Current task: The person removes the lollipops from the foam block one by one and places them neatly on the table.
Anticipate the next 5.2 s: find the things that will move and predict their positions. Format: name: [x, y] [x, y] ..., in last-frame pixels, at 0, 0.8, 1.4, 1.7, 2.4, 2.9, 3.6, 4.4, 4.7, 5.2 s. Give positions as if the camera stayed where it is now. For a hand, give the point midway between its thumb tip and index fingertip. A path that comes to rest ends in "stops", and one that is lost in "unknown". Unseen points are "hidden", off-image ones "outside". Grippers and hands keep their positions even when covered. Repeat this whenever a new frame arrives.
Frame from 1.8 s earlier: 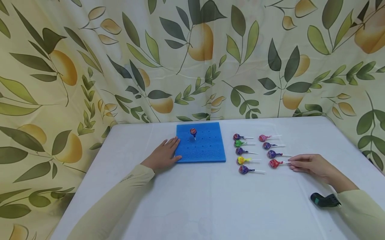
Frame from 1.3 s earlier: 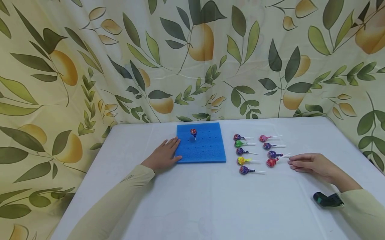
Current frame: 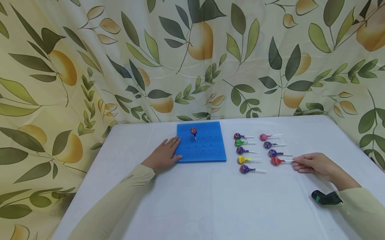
purple lollipop: [194, 131] [194, 131] [194, 131] [194, 131] [194, 131] [194, 131] [194, 132] [195, 125] [198, 122] [202, 119]
right hand: [297, 162] [298, 161] [303, 151] [294, 134] [226, 129] [207, 130] [202, 135] [202, 129] [204, 126] [212, 123]

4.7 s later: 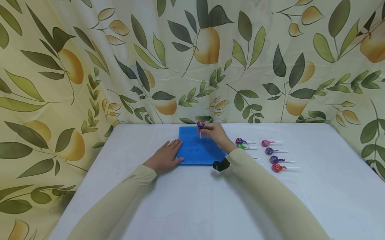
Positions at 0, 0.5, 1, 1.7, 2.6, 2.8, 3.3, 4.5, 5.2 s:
purple lollipop: [201, 125] [205, 122] [214, 131] [239, 139] [275, 158] [277, 160] [281, 173] stops
right hand: [207, 129] [215, 126] [227, 131] [254, 135] [288, 155] [293, 160] [296, 172] [302, 178] [303, 177]

